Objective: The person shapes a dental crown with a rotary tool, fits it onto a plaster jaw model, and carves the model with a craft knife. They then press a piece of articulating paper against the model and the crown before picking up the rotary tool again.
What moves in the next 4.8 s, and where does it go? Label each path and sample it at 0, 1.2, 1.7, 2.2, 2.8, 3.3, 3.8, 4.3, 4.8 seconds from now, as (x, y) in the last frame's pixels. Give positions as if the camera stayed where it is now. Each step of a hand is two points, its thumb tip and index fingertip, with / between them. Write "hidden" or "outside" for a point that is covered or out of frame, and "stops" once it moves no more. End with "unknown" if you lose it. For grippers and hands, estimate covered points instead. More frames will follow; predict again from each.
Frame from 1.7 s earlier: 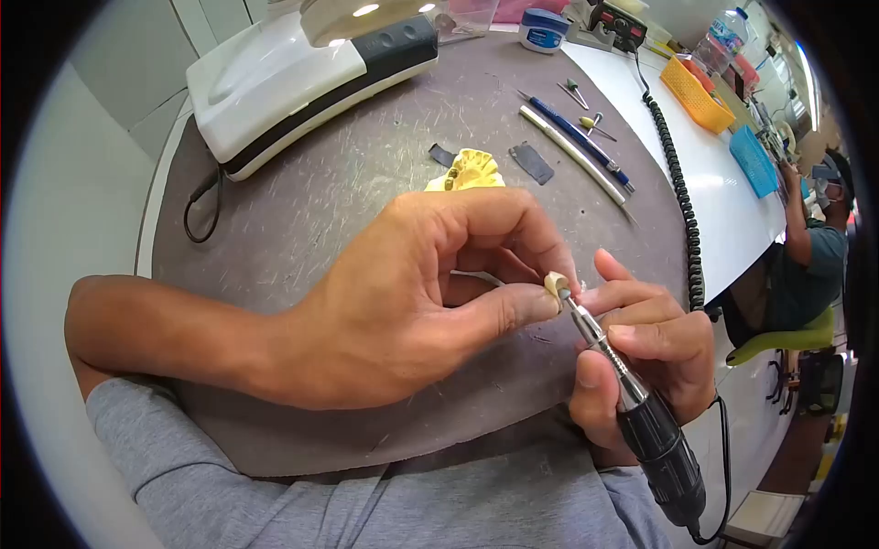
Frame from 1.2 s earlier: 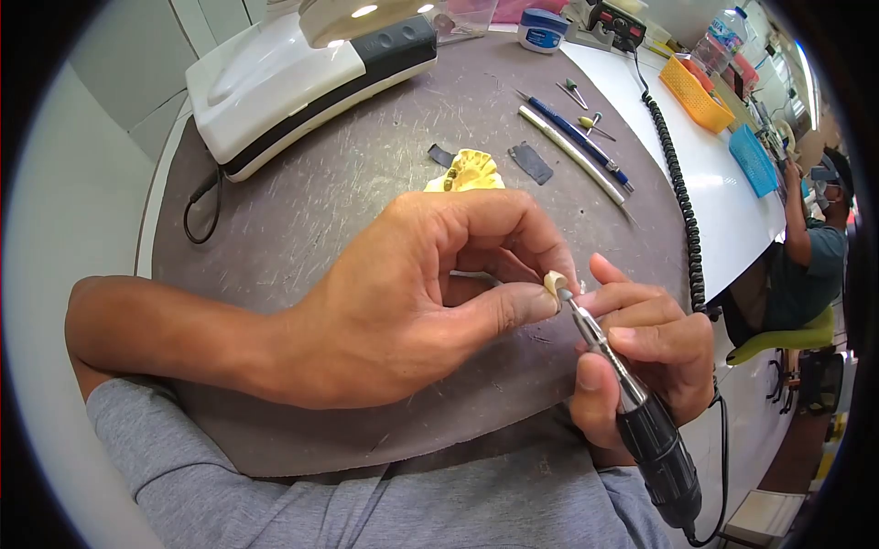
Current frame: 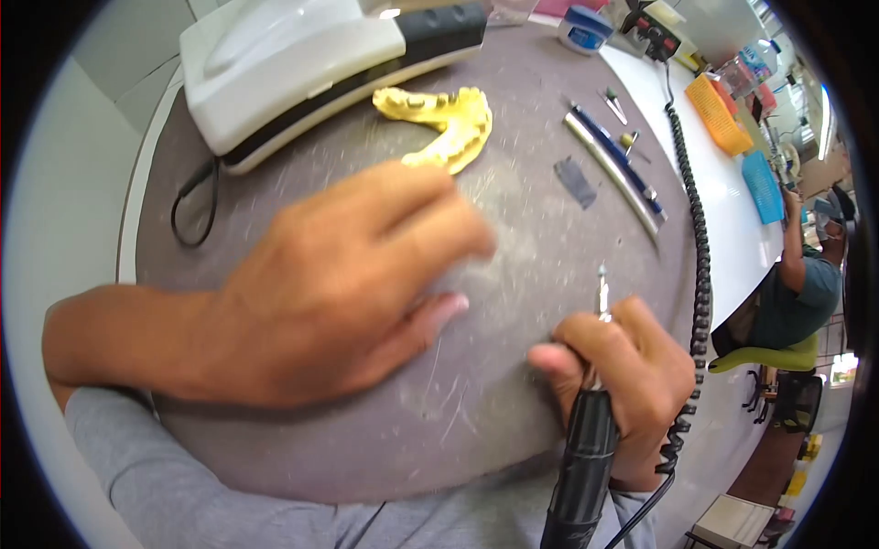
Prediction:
black rotary handpiece: (589, 432) (645, 112) stops
ivory dental crown bridge: hidden (576, 249) (580, 242) (585, 219) (593, 241) (601, 248) (607, 239) (613, 118) (559, 165)
yellow plaster jaw model: (450, 121) (467, 138) (476, 172) (480, 179) (501, 197) (497, 173) (492, 151) (519, 167) (524, 175)
left hand: (420, 285)/(470, 246) (419, 163)/(510, 73) (438, 219)/(504, 117) (448, 243)/(493, 95) (444, 230)/(518, 80) (467, 192)/(544, 85) (470, 176)/(497, 72) (514, 160)/(508, 100) (516, 164)/(514, 114)
right hand: (526, 356)/(570, 333) (664, 177)/(678, 164) (597, 250)/(586, 235) (610, 239)/(612, 218) (609, 255)/(614, 236) (629, 246)/(600, 226) (627, 241)/(613, 207) (610, 141)/(601, 120) (559, 184)/(544, 157)

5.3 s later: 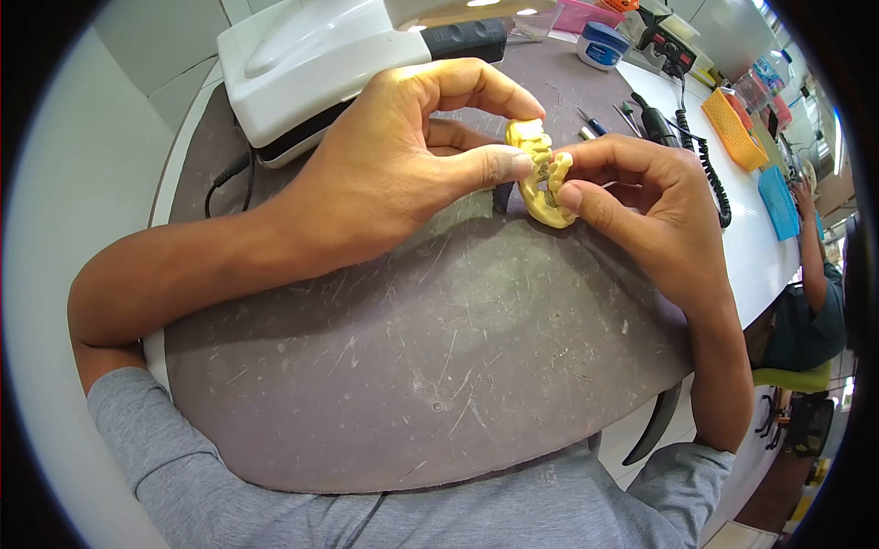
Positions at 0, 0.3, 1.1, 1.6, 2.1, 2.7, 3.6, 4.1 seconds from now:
ivory dental crown bridge: (558, 174) (550, 175) (548, 171) (547, 172) (549, 171) (548, 170) (539, 169) (586, 160)
yellow plaster jaw model: (537, 181) (539, 182) (536, 181) (537, 181) (539, 180) (536, 181) (533, 183) (574, 168)
left hand: (528, 166)/(530, 120) (531, 165)/(531, 121) (531, 165)/(530, 123) (534, 165)/(531, 125) (533, 166)/(532, 124) (571, 169)/(551, 126) (564, 149)/(547, 121) (532, 163)/(523, 132)
right hand: (563, 196)/(552, 171) (560, 195)/(548, 173) (549, 190)/(544, 168) (546, 191)/(542, 170) (549, 190)/(549, 174) (547, 189)/(546, 175) (546, 187)/(543, 170) (596, 206)/(614, 141)

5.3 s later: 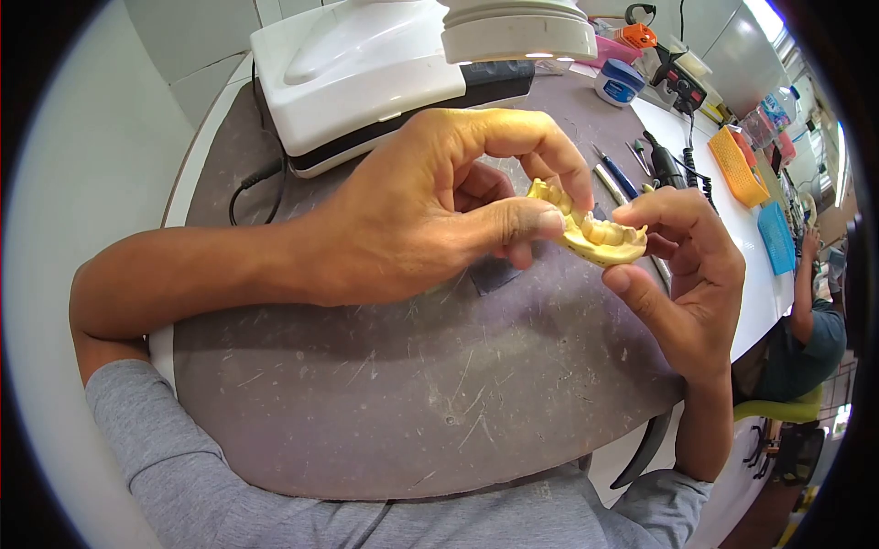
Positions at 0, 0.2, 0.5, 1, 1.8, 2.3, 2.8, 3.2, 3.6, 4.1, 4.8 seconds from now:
ivory dental crown bridge: (608, 233) (608, 234) (611, 233) (610, 235) (593, 220) (584, 216) (520, 250) (515, 256) (515, 251) hidden hidden
yellow plaster jaw model: (585, 235) (586, 235) (590, 234) (589, 235) (576, 222) (574, 219) (522, 257) (529, 263) (531, 263) (552, 246) (551, 244)
silver craft knife: (614, 188) (614, 188) (614, 188) (614, 188) (614, 188) (614, 188) (623, 217) (714, 244) (624, 274) (636, 248) (639, 252)
left hand: (559, 231)/(570, 211) (564, 228)/(570, 206) (567, 234)/(593, 211) (562, 230)/(596, 220) (546, 245)/(571, 193) (547, 241)/(568, 189) (474, 255)/(509, 234) (485, 265)/(513, 242) (490, 254)/(508, 247) (475, 257)/(502, 225) (475, 253)/(509, 211)
right hand: (606, 277)/(622, 213) (607, 282)/(620, 220) (606, 284)/(625, 224) (605, 306)/(632, 228) (596, 306)/(654, 228) (524, 366)/(516, 301) (657, 276)/(665, 254) (700, 234)/(697, 204) (557, 277)/(599, 240) (589, 250)/(625, 223) (590, 254)/(625, 225)

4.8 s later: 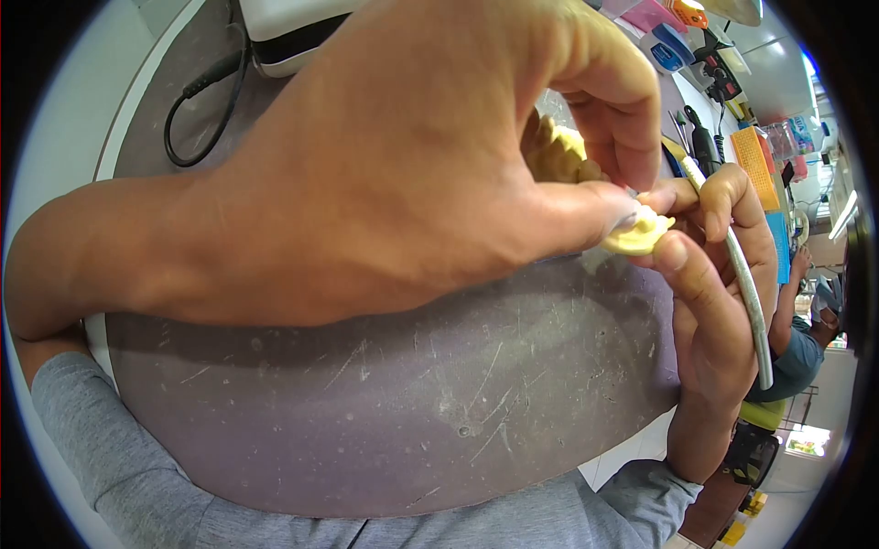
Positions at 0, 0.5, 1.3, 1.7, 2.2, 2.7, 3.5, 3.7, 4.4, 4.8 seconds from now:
yellow plaster jaw model: (621, 217) (565, 215) (594, 245) (601, 248) (604, 252) (608, 253) (607, 255) (606, 255) (598, 257) (598, 256)
silver craft knife: (740, 268) (726, 287) (707, 385) (692, 423) (683, 410) (680, 407) (671, 417) (673, 414) (676, 417) (669, 411)
left hand: (513, 207)/(570, 160) (448, 194)/(521, 132) (582, 213)/(664, 165) (560, 302)/(645, 187) (566, 305)/(668, 199) (571, 315)/(684, 215) (551, 295)/(650, 203) (577, 306)/(674, 211) (542, 298)/(651, 209) (547, 293)/(646, 207)
right hand: (671, 244)/(704, 216) (641, 265)/(682, 239) (650, 347)/(698, 326) (628, 369)/(665, 362) (609, 352)/(651, 358) (607, 353)/(649, 353) (613, 352)/(646, 354) (619, 348)/(651, 351) (610, 357)/(645, 353) (613, 343)/(645, 350)

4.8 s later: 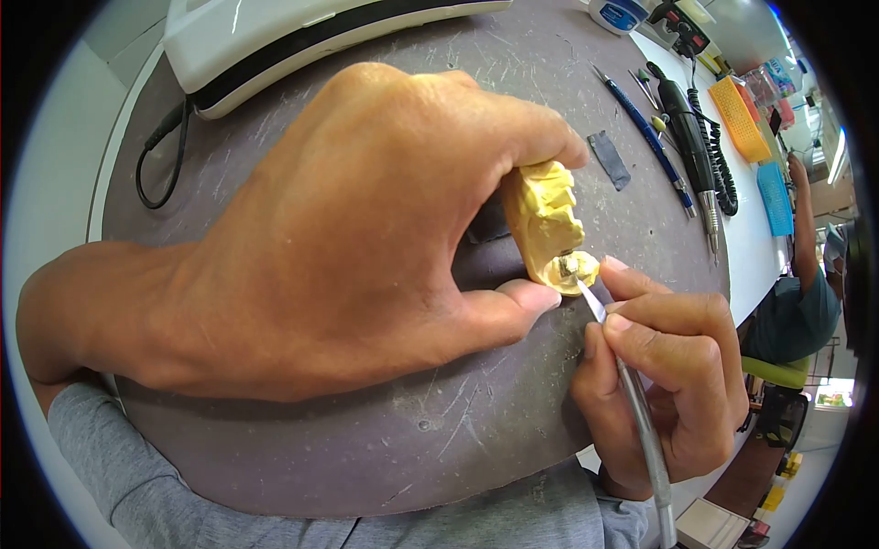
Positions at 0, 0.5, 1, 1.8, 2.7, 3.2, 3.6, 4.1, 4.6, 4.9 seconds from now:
yellow plaster jaw model: (545, 228) (541, 228) (534, 228) (541, 225) (528, 254) stops
silver craft knife: (636, 404) (642, 399) (631, 417) (635, 413) (616, 419) (621, 422) (623, 417) (625, 410) stops
left hand: (499, 278)/(592, 162) (516, 292)/(614, 179) (508, 286)/(582, 155) (497, 279)/(581, 156) (508, 287)/(560, 209) (529, 312)/(579, 257) (486, 280)/(524, 225) (484, 284)/(522, 229) (486, 285)/(528, 225) (524, 293)/(571, 237)
right hand: (587, 324)/(621, 327) (586, 331)/(623, 328) (596, 333)/(630, 335) (586, 333)/(624, 329) (565, 345)/(606, 337) (569, 344)/(609, 342) (574, 343)/(613, 340) (581, 340)/(615, 340) (584, 333)/(616, 331) (584, 333)/(616, 331)

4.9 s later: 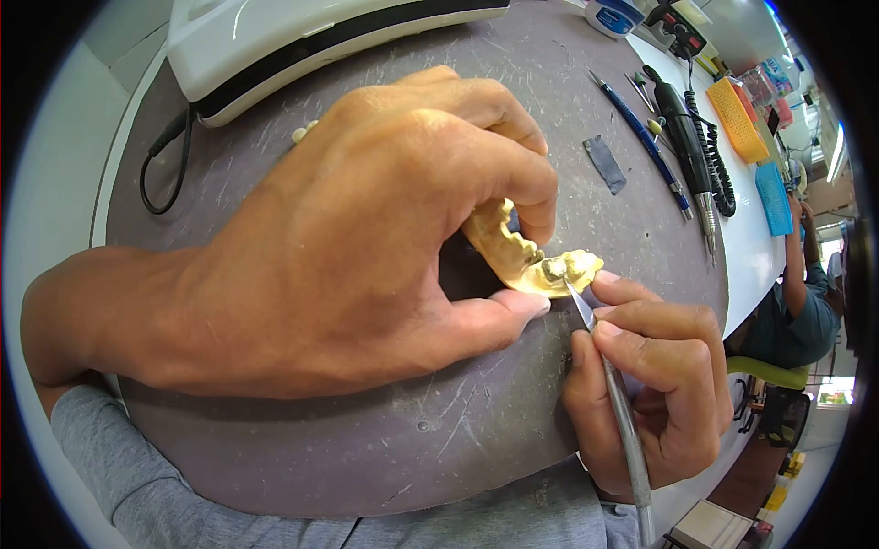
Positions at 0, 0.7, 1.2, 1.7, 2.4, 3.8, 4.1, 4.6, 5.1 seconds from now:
yellow plaster jaw model: (522, 258) (526, 255) (541, 256) (542, 267) (544, 287) hidden hidden hidden hidden
silver craft knife: (619, 405) (623, 404) (701, 394) (731, 409) (709, 408) (689, 393) (680, 394) (678, 390) (677, 385)
left hand: (520, 294)/(564, 241) (501, 289)/(535, 243) (503, 301)/(560, 256) (555, 216)/(611, 190) (529, 326)/(641, 230) unknown
right hand: (580, 333)/(610, 330) (587, 330)/(612, 323) (655, 348)/(679, 315) (715, 358)/(740, 336) (654, 429)/(655, 358) (613, 394)/(644, 361) (621, 391)/(647, 362) (616, 387)/(641, 363) (615, 389)/(635, 363)

